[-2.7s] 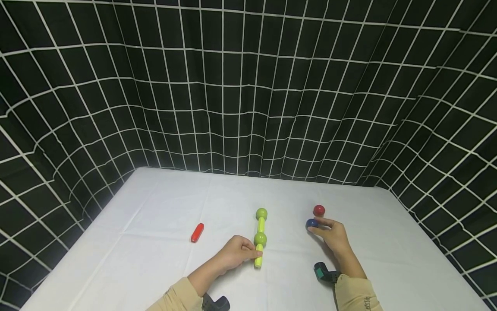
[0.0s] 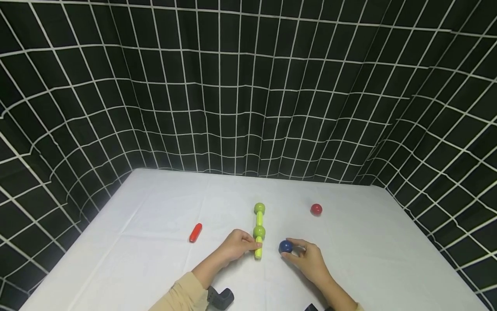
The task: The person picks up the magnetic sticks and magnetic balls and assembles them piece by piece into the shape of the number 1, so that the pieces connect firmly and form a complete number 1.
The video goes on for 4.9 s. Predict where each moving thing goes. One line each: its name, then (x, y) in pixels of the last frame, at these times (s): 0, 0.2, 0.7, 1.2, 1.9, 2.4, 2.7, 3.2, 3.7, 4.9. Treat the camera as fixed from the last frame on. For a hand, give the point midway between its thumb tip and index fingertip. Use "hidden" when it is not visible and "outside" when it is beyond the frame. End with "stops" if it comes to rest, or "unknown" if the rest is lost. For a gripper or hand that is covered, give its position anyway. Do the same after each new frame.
blue magnetic ball: (286, 248) (279, 252) (267, 263) (259, 267) stops
left hand: (264, 247) (264, 247) (264, 247) (265, 247) (264, 248) (264, 248) (265, 248) (263, 247) (239, 222) (200, 226)
right hand: (289, 247) (282, 252) (269, 265) (263, 269) stops

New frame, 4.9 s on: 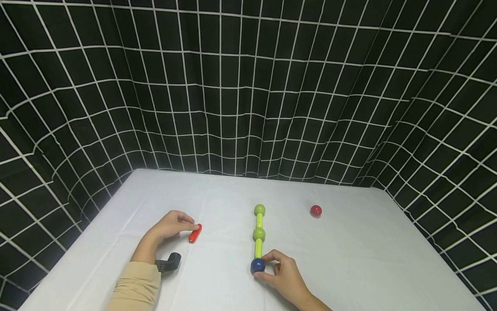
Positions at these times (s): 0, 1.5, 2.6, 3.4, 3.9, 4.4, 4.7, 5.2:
green magnetic stick and ball chain: (259, 232) (259, 232) (258, 228) (259, 224) (258, 221) stops
blue magnetic ball: (258, 266) (258, 266) (258, 259) (258, 254) (257, 250) (256, 246) stops
red magnetic stick: (195, 233) (195, 231) (209, 233) (215, 233) (221, 238) (226, 243) (231, 248) (239, 253)
left hand: (200, 227) (203, 231) (217, 233) (222, 233) (229, 239) (234, 245) (239, 250) (248, 254)
right hand: (262, 268) (263, 268) (263, 261) (263, 256) (262, 250) (261, 246) stops

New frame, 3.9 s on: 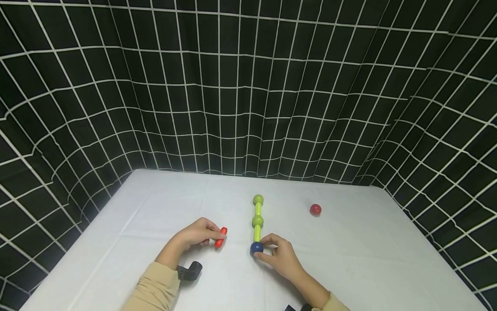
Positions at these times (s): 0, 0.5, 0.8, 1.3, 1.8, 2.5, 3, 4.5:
red magnetic stick: (221, 238) (226, 243) (231, 247) (239, 253) (243, 253) (245, 254) (249, 258) (254, 261)
left hand: (229, 239) (234, 245) (239, 249) (248, 253) (252, 252) (252, 255) (255, 259) (260, 262)

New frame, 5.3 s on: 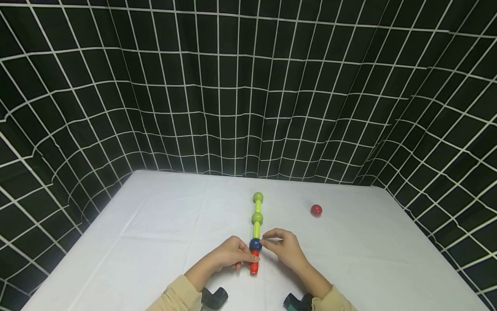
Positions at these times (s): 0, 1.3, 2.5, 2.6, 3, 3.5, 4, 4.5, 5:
red magnetic ball: (316, 210) hidden (316, 209) (316, 209) (317, 210) (316, 210) (315, 214) (306, 221) (301, 226)
right hand: (266, 239) (303, 206) (320, 207) (321, 208) (321, 210) (320, 210) (319, 213) (311, 221) (304, 226)

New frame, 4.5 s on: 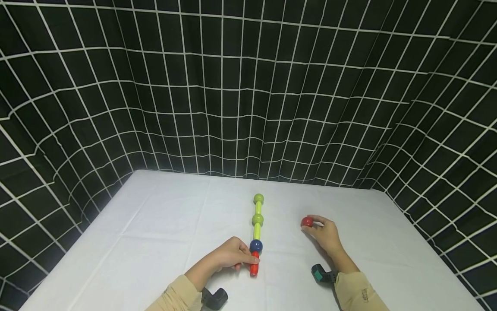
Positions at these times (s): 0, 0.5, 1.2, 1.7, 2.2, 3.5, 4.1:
red magnetic ball: (307, 223) (302, 228) (288, 244) (279, 255) (270, 269) (255, 282) (253, 281)
right hand: (311, 222) (304, 228) (290, 245) (282, 257) (271, 270) (257, 284) (256, 284)

